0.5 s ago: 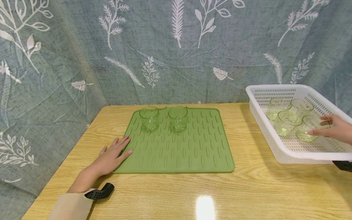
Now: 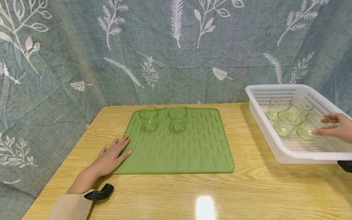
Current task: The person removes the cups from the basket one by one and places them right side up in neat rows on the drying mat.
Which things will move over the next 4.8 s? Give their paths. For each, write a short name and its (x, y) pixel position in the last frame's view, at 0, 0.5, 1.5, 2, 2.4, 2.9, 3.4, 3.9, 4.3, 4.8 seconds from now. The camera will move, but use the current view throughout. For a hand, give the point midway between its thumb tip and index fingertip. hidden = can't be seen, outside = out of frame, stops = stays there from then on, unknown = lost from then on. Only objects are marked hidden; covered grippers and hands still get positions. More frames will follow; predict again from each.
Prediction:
clear green glass cup: hidden (315, 126) (323, 120) (317, 118) (305, 115) (278, 111) (252, 111) (231, 114) (219, 116) (212, 117)

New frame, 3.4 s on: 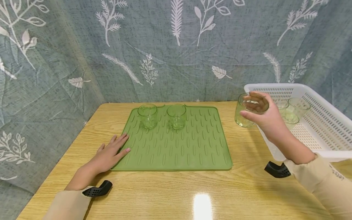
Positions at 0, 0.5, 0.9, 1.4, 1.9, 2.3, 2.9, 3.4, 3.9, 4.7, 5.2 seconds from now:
clear green glass cup: (251, 110) (230, 113) (218, 115) (211, 116) (208, 116) stops
right hand: (236, 103) (216, 105) (206, 107) (199, 109) (198, 109) (199, 110) (198, 111) (198, 111) (202, 110) (215, 105) (218, 112)

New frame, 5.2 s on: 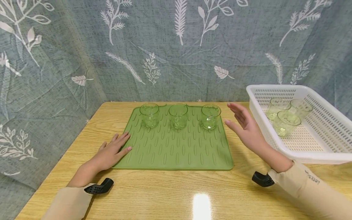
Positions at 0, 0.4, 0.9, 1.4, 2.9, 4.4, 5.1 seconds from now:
clear green glass cup: (286, 123) (286, 123) (286, 123) (286, 123) (286, 123) (287, 120) (293, 117)
right hand: (220, 112) (236, 118) (257, 119) (270, 117) (282, 116) (280, 113) (283, 109)

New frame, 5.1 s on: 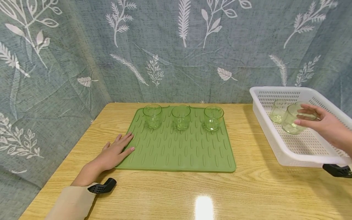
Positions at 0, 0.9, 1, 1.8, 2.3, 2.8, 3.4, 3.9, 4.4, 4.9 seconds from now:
clear green glass cup: (297, 119) (304, 125) (304, 124) (297, 120) (280, 116) (257, 117) (230, 120) (213, 123) (194, 130) (179, 133)
right hand: (287, 111) (288, 113) (289, 113) (281, 112) (267, 108) (243, 109) (216, 113) (200, 117) (183, 125) (168, 127)

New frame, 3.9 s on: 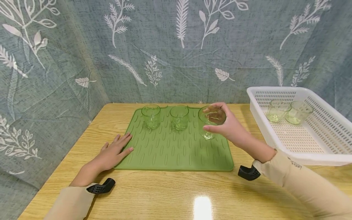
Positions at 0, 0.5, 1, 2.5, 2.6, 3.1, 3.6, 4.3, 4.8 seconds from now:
clear green glass cup: (211, 123) (192, 130) (177, 133) (148, 142) (146, 142) stops
right hand: (198, 117) (181, 125) (166, 127) (138, 134) (137, 134) (135, 134) (135, 135) (136, 133) (144, 132)

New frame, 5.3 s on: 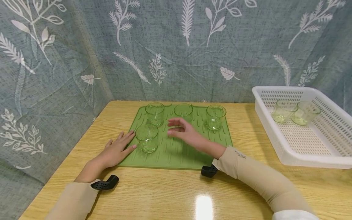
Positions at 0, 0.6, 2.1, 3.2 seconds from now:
right hand: (162, 126) (181, 114) (241, 89) (283, 74)

